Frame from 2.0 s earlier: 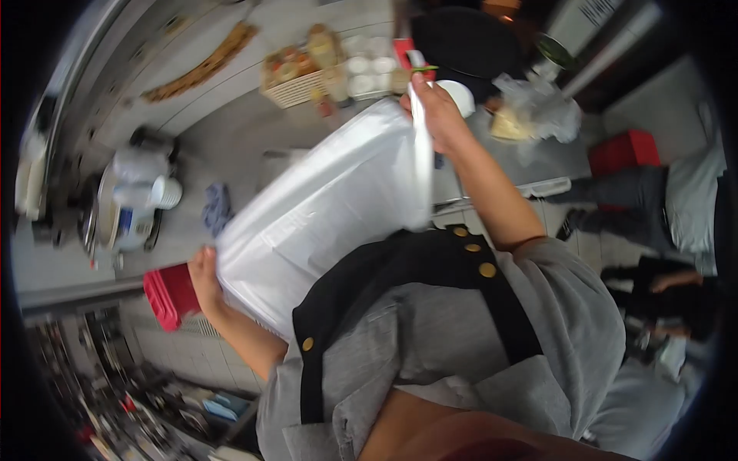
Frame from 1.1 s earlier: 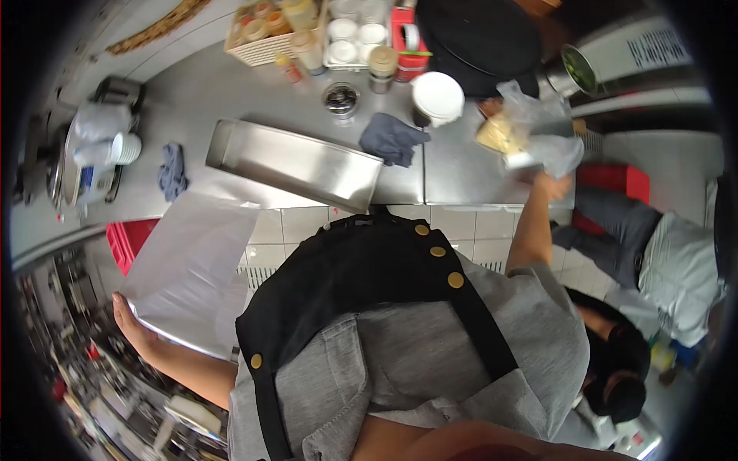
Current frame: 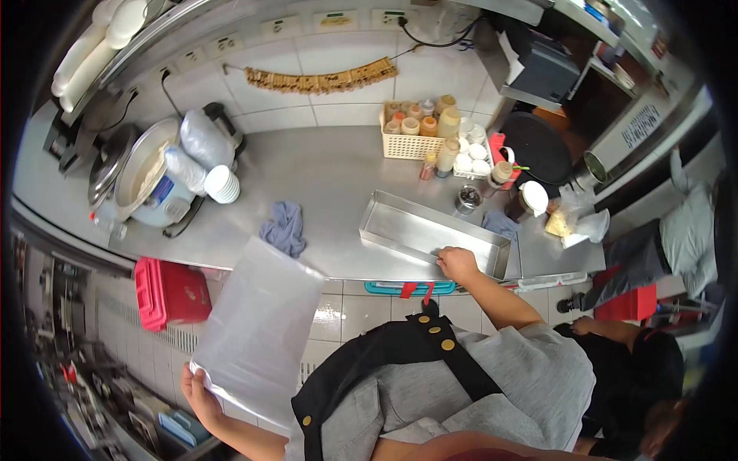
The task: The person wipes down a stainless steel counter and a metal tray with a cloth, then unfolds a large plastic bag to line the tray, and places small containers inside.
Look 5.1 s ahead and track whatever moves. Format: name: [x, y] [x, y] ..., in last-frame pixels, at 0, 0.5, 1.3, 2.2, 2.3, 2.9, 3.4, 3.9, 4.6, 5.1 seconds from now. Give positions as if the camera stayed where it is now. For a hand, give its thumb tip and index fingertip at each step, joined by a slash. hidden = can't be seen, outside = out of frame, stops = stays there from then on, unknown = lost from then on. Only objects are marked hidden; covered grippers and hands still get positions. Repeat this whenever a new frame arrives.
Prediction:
large clear plastic bag: [259, 328] [255, 330] [166, 325] [257, 332] [239, 339] [220, 349] [218, 381] [238, 361] [225, 344] [236, 357]
long metal tray: [436, 236] [377, 231] stops
left hand: [197, 369]/[198, 362] [206, 334]/[208, 333] [147, 356]/[118, 341] [240, 344]/[235, 350] [218, 360]/[217, 365] [180, 379]/[181, 377] [228, 355]/[189, 359] [194, 396]/[190, 392] [203, 359]/[194, 365] [222, 421]/[220, 411]
right hand: [440, 262]/[443, 259] [336, 238]/[335, 230] [275, 227]/[270, 220] [235, 320]/[237, 317] [234, 293]/[236, 292] [225, 308]/[210, 286] [223, 340]/[226, 336] [225, 303]/[227, 301] [217, 341]/[222, 338] [229, 243]/[231, 250]

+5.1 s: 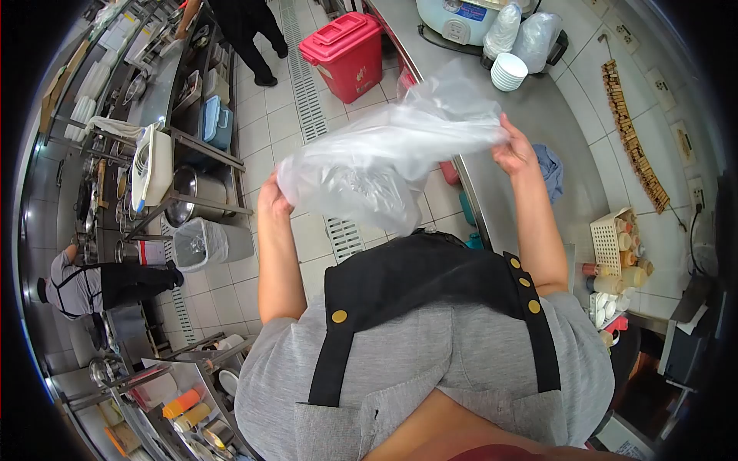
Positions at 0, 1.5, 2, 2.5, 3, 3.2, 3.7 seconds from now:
large clear plastic bag: [381, 156] [399, 193] [340, 167] [365, 160] [384, 207] [376, 172] [271, 165]
left hand: [279, 164]/[291, 157] [352, 174]/[352, 169] [269, 143]/[267, 120] [319, 243]/[325, 231] [369, 160]/[380, 143] [353, 168]/[343, 137] [275, 156]/[274, 139]
right hand: [504, 113]/[496, 116] [464, 177]/[469, 165] [438, 132]/[436, 110] [446, 198]/[443, 190] [377, 159]/[364, 114] [381, 125]/[377, 117] [290, 160]/[277, 130]

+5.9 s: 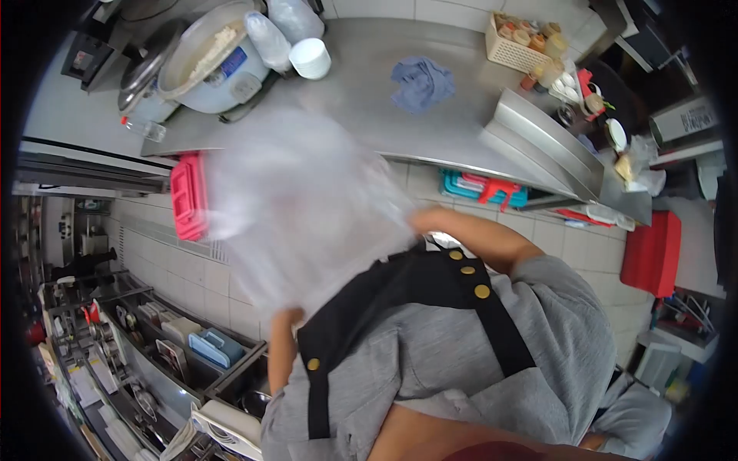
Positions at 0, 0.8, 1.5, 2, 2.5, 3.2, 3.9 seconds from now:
large clear plastic bag: [309, 207] [308, 216] [264, 183] [327, 127] [454, 123] [424, 31] [432, 43]
blue cloth: [422, 83] [339, 132] [250, 121] stops
left hand: [278, 294]/[270, 289] [299, 318]/[300, 303] [233, 235]/[235, 222] [249, 183]/[260, 151] [312, 202]/[314, 172] [269, 19]/[268, 2] [343, 7]/outside
right hand: [400, 221]/[391, 207] [328, 150]/[329, 124] [229, 158]/[229, 143] [378, 112]/[376, 107] [549, 138]/[553, 121] [566, 42]/[554, 35] [456, 116]/[455, 116]

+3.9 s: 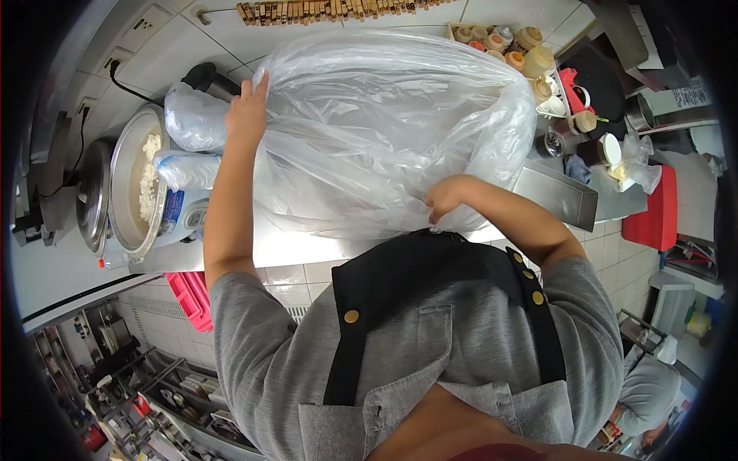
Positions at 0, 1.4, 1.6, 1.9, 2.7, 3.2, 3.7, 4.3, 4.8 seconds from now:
large clear plastic bag: [386, 133] [383, 143] [384, 142] [380, 146] [382, 143] [381, 151] [377, 176] stops
long metal tray: [556, 196] [556, 196] [556, 196] [556, 196] [556, 196] [556, 196] [538, 193] [596, 215] [398, 91]
left hand: [257, 111]/[266, 80] [336, 109]/[329, 99] [325, 139]/[317, 137] [334, 165]/[325, 160] [373, 167]/[356, 113] [353, 174]/[351, 116] [413, 183]/[407, 159] [448, 206]/[427, 153] [383, 169]/[367, 165]
right hand: [433, 219]/[431, 208] [443, 136]/[438, 118] [423, 126]/[418, 116] [386, 146]/[379, 132] [437, 145]/[431, 120] [437, 161]/[434, 128] [538, 214]/[546, 209] [609, 264]/[615, 256] [428, 168]/[418, 159]

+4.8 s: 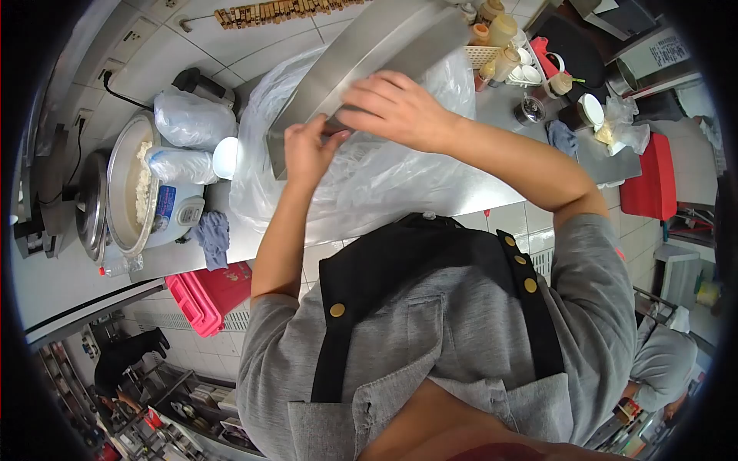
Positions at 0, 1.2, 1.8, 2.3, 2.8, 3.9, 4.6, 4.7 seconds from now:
long metal tray: [363, 69] [348, 117] stops
dark jar with white lid: [583, 112] [583, 112] [583, 112] [583, 112] [579, 108] [406, 81] [413, 80] [413, 80]
left hand: [350, 135]/[335, 132] [329, 149]/[321, 147] [334, 142]/[329, 136] [355, 131]/[352, 110] [439, 128]/[437, 116] [365, 152]/[362, 142] [392, 142]/[391, 132] [398, 144]/[397, 134]
right hand: [386, 122]/[374, 114] [451, 130]/[431, 85] [455, 103]/[453, 79] [524, 116]/[544, 96] [578, 115]/[591, 90] [417, 93]/[394, 56] [526, 118]/[528, 91] [526, 119]/[526, 94]

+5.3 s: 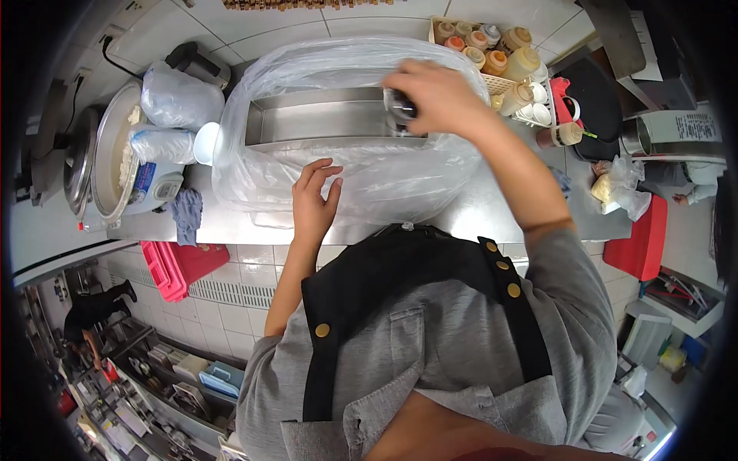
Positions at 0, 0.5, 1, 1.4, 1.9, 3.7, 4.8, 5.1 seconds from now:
blue cloth: [187, 214] [187, 214] [187, 214] [187, 214] [187, 214] [187, 214] [365, 242] [330, 297]
blue-gray cloth: [559, 181] [559, 181] [559, 181] [559, 181] [551, 188] hidden hidden [611, 229]
small glass jar: [399, 107] [360, 102] [368, 106] stops
left hand: [340, 181]/[339, 171] [305, 193]/[305, 183] [349, 173]/[351, 163] [440, 146]/[442, 133] [542, 195]/[547, 188] [241, 231]/[236, 232] [296, 279]/[282, 274] [381, 314]/[379, 291]
right hand: [418, 118]/[394, 87] [360, 118]/[352, 105] [369, 124]/[362, 108] [556, 130]/[580, 142] [563, 188]/[568, 187] unknown

